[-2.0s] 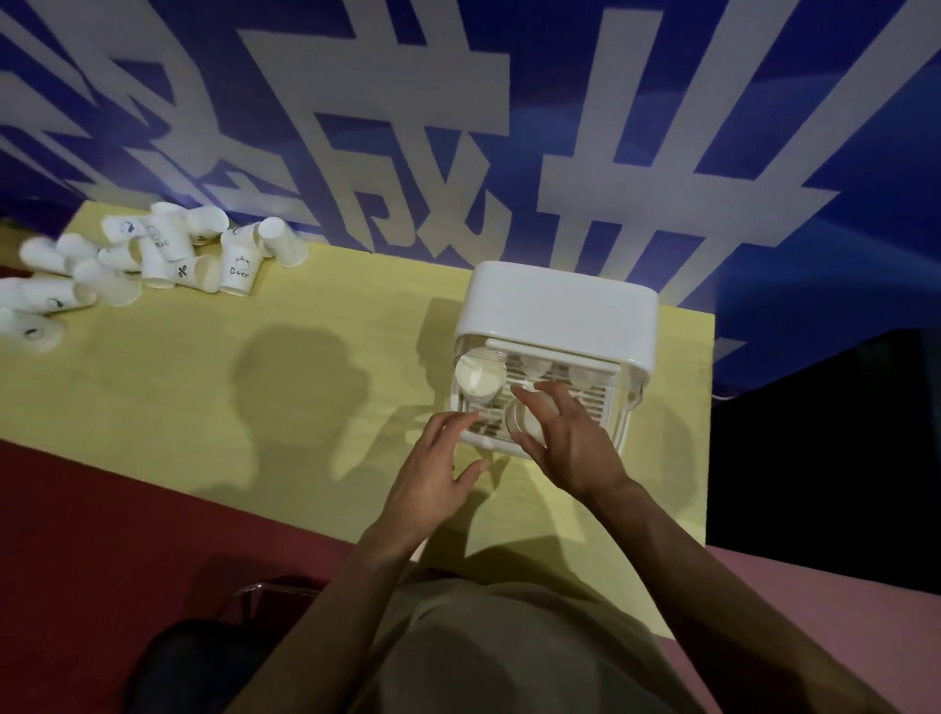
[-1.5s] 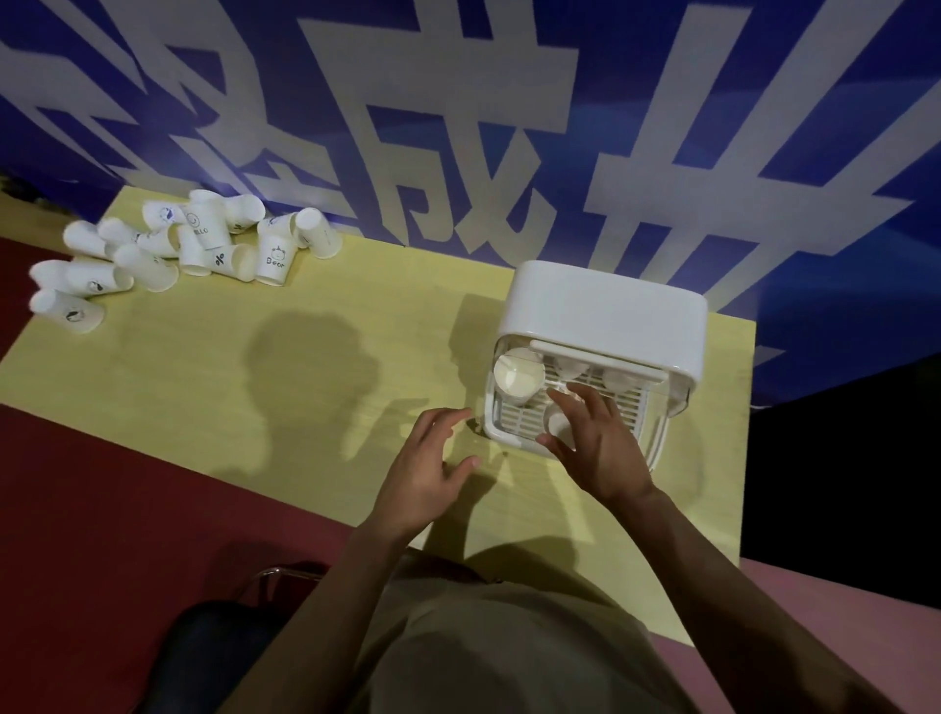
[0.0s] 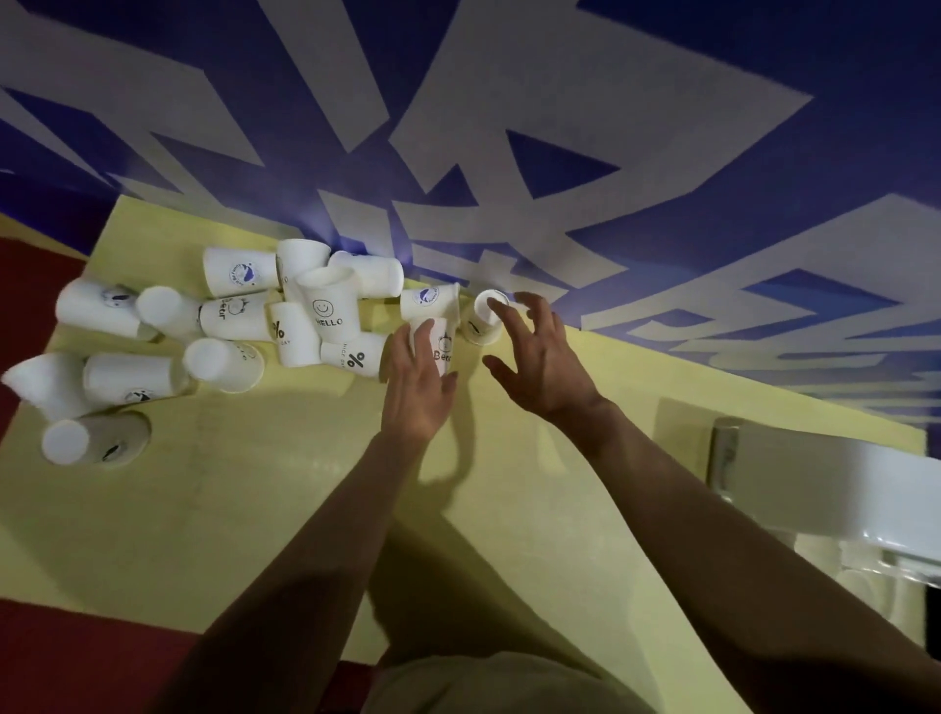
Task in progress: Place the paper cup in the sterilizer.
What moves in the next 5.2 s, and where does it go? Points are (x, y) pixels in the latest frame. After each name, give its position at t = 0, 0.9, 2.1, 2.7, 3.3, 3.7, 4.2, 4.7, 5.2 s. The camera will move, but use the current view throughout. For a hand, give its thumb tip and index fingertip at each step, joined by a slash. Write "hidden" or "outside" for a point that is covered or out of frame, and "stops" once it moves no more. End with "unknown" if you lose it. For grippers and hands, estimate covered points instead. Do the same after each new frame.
white paper cup with deer print: (434, 346) (467, 384) (542, 483) (872, 669) (928, 630) (877, 611) hidden hidden hidden
white paper cup: (485, 315) (529, 365) (627, 485) (916, 695) outside outside outside (850, 595) (859, 600)
left hand: (455, 374)/(426, 327) (477, 409)/(455, 360) (555, 521)/(532, 433) (894, 712)/(880, 640) outside (890, 643)/(874, 577) (876, 656)/(880, 595) (866, 665)/(888, 608) (855, 653)/(859, 591)
right hand: (487, 362)/(499, 304) (530, 382)/(540, 345) (612, 511)/(656, 464) outside outside outside outside (865, 636)/(862, 570) (890, 657)/(900, 588)

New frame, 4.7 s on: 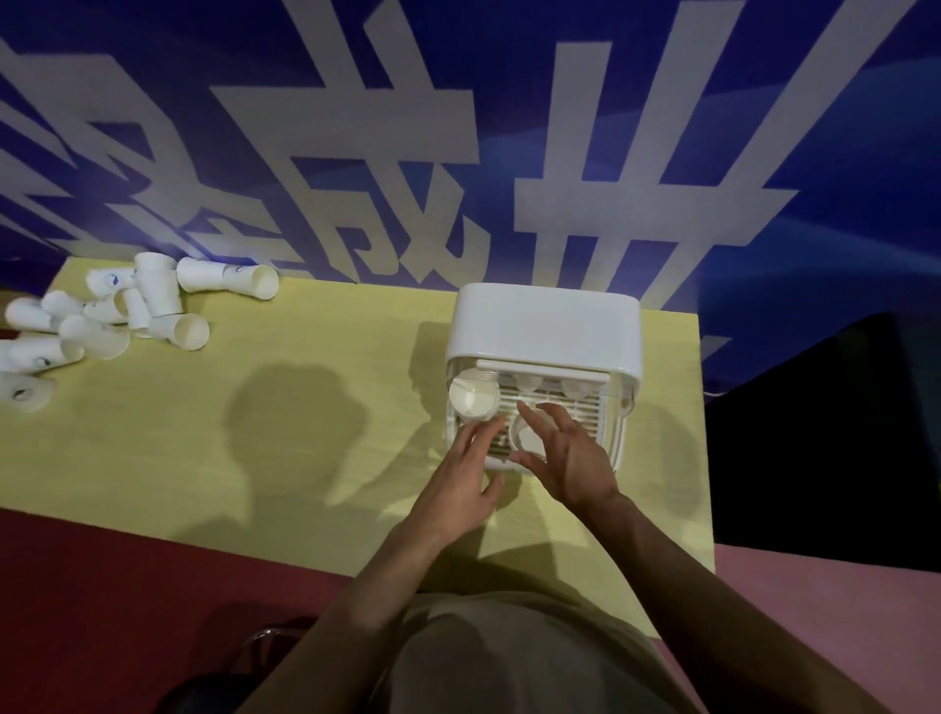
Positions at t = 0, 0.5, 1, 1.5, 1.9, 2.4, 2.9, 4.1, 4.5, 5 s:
white paper cup: (529, 434) (535, 435) (529, 413) (525, 402) stops
white paper cup with percent sign: (179, 330) (179, 330) (179, 330) (179, 330) (179, 330) (179, 330) (179, 330) (172, 352) (153, 342) (225, 356)
white paper cup with blue logo: (251, 280) (251, 280) (251, 280) (251, 280) (251, 280) (251, 280) (251, 280) (250, 283) (253, 297) (321, 362)
left hand: (501, 473)/(503, 415) (513, 474)/(509, 417) (518, 465)/(506, 397) (520, 447)/(505, 384) (510, 454)/(508, 393) (353, 459)/(349, 421) (131, 374)/(121, 343) (167, 368)/(175, 335) (154, 361)/(153, 326) (230, 378)/(232, 328)
right hand: (510, 453)/(524, 404) (534, 469)/(564, 416) (532, 444)/(552, 398) (524, 422)/(544, 387) (535, 431)/(558, 398) (379, 450)/(391, 413) (187, 392)/(215, 366) (231, 305)/(248, 264) (233, 304)/(252, 280) (297, 374)/(311, 334)

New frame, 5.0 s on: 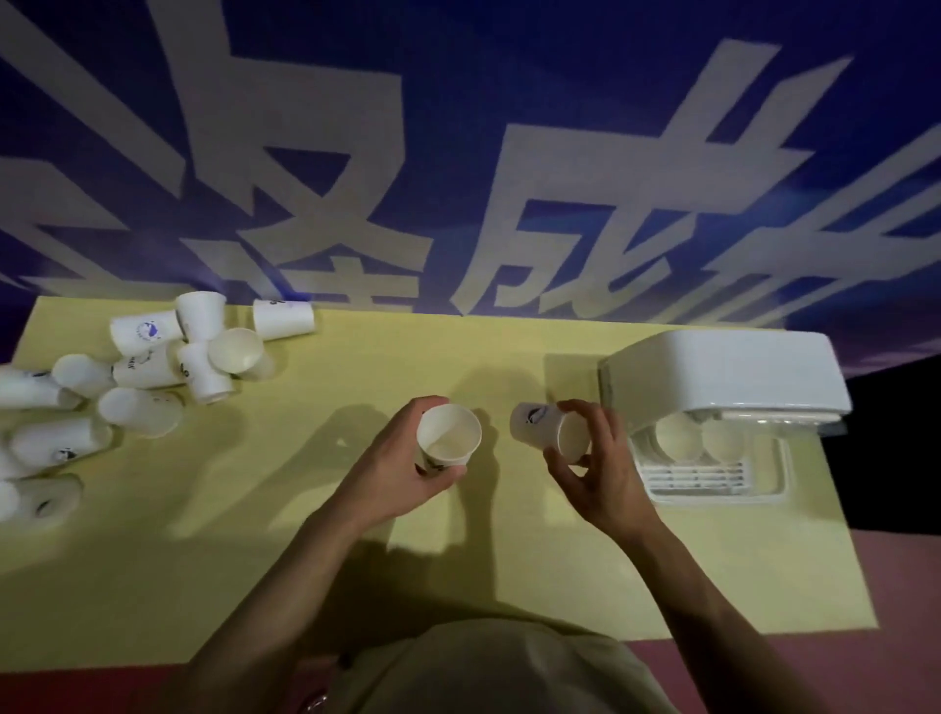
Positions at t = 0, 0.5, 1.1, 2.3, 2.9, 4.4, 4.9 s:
white paper cup with percent sign: (447, 439) (769, 507) (809, 470) (806, 459) hidden hidden hidden
white paper cup with blue logo: (550, 430) (834, 505) (914, 514) (851, 479) (764, 458) hidden hidden
left hand: (465, 466)/(447, 403) (788, 534)/(760, 474) (817, 496)/(791, 438) (820, 507)/(796, 456) (783, 541)/(766, 494) (85, 503)/(28, 484) (56, 501)/(7, 481)
right hand: (549, 451)/(564, 406) (852, 522)/(858, 491) (932, 530)/(938, 500) (870, 501)/(867, 453) (770, 483)/(770, 440) (343, 447)/(349, 399) (253, 383)/(253, 337)

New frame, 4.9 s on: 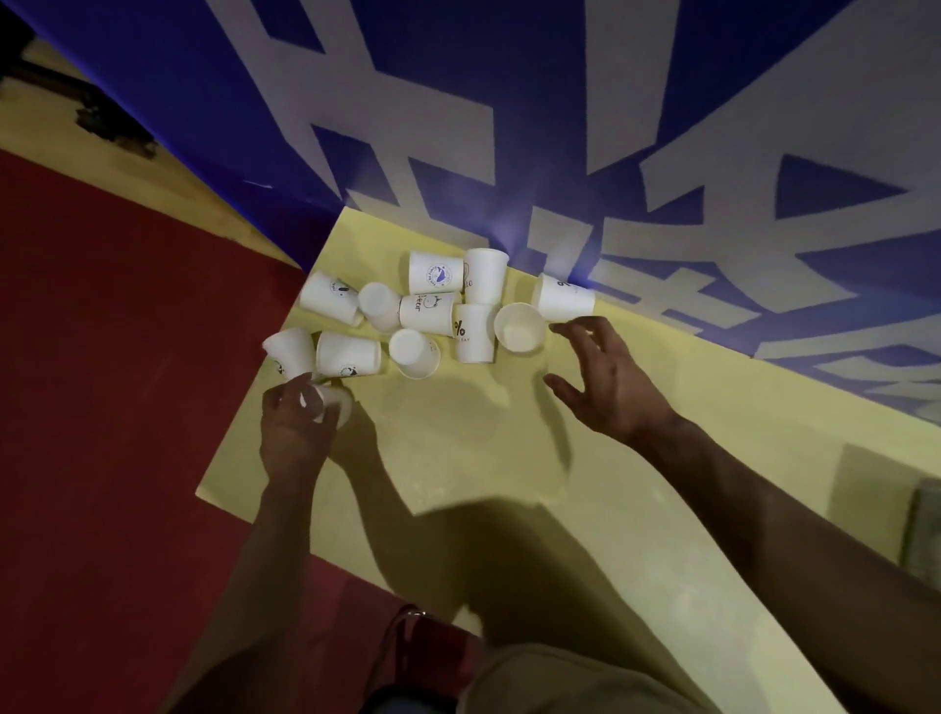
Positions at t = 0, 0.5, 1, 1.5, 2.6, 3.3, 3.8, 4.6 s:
white paper cup with dark logo: (326, 403) (408, 428) (451, 419) (526, 469) outside outside outside hidden
white paper cup with HELLO print: (519, 328) (514, 331) (513, 353) (649, 463) outside outside outside outside
left hand: (336, 411)/(307, 380) (413, 449)/(386, 427) (472, 443)/(449, 395) (544, 497)/(520, 429) outside outside outside outside
right hand: (549, 382)/(560, 330) (520, 369)/(516, 313) (515, 389)/(509, 329) (641, 497)/(660, 437) outside outside outside outside

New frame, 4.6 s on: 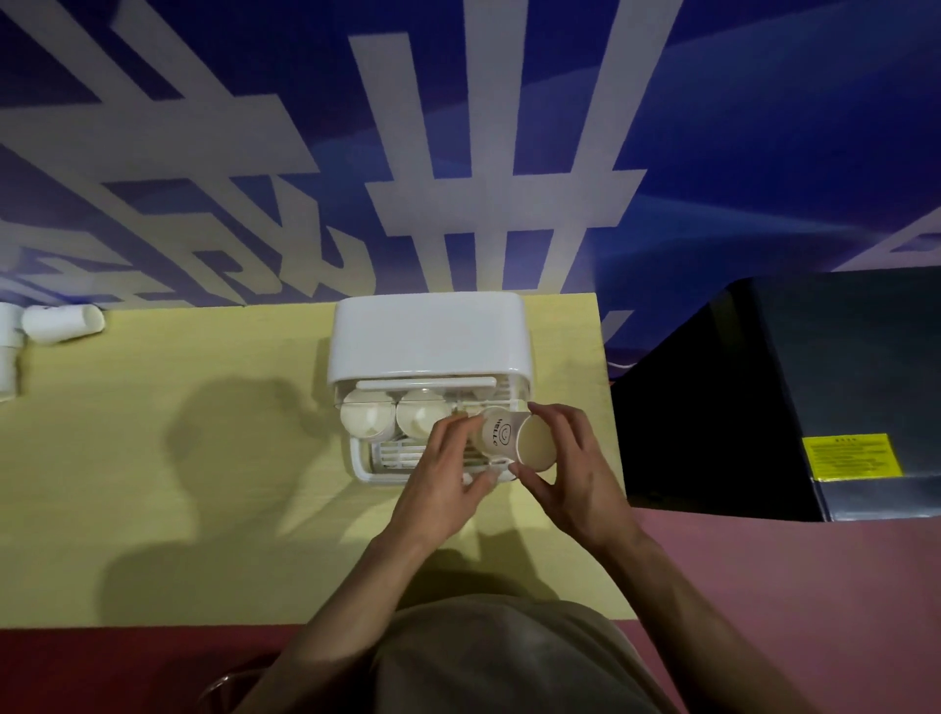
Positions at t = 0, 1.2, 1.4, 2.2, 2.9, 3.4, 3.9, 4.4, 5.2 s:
white paper cup with HELLO print: (516, 439) (488, 432) (488, 432) (488, 432) (488, 432) (488, 432) (488, 432) (488, 432) hidden
white paper cup with blue logo: outside outside outside outside outside outside outside (135, 501) (473, 442)
white paper cup with blue logo: outside outside outside outside outside outside outside (159, 466) (570, 498)
left hand: (496, 469)/(480, 416) (261, 516)/(245, 475) (152, 514)/(135, 481) outside outside outside outside (121, 525)/(100, 455) (472, 475)/(466, 417)
right hand: (514, 464)/(536, 406) (330, 496)/(346, 452) (182, 502)/(200, 455) outside outside outside outside (99, 491)/(114, 435) (563, 516)/(585, 474)

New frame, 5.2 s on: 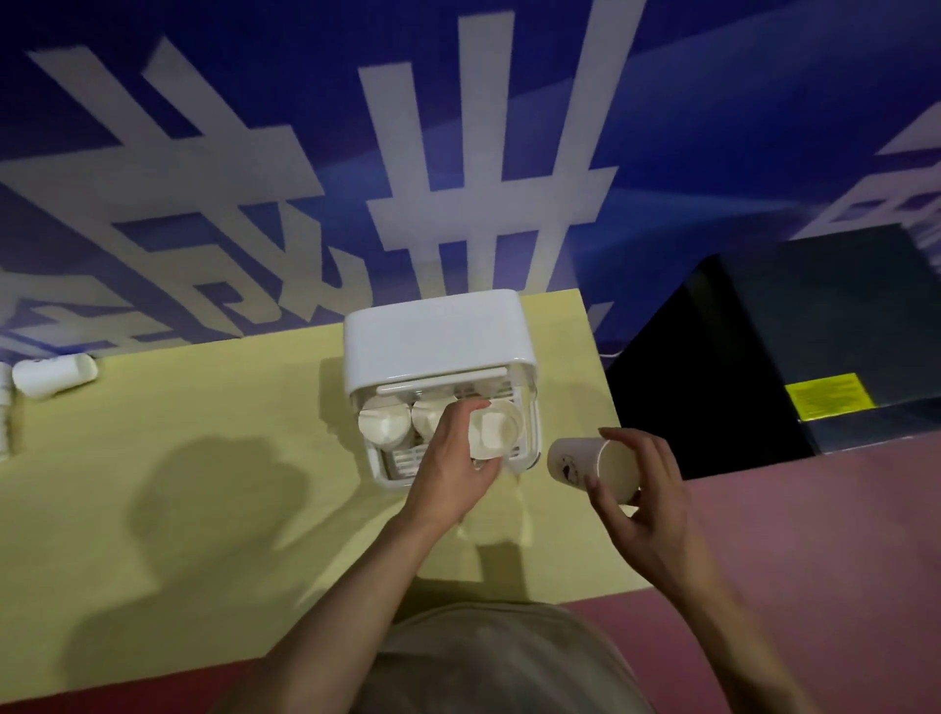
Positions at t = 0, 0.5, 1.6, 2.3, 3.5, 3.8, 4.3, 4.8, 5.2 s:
white paper cup with blue logo: (593, 465) (594, 456) (523, 419) (501, 421) hidden hidden hidden hidden hidden
white paper cup with percent sign: (54, 374) (54, 374) (54, 374) (54, 374) (54, 374) (54, 374) (49, 393) outside outside
left hand: (497, 460)/(485, 406) (519, 448)/(502, 393) (493, 454)/(475, 410) (435, 481)/(422, 439) outside outside outside outside outside
right hand: (591, 479)/(605, 438) (595, 463)/(606, 427) (514, 434)/(525, 392) (483, 448)/(492, 404) (40, 459)/(45, 413) outside (30, 412)/(21, 376) outside outside

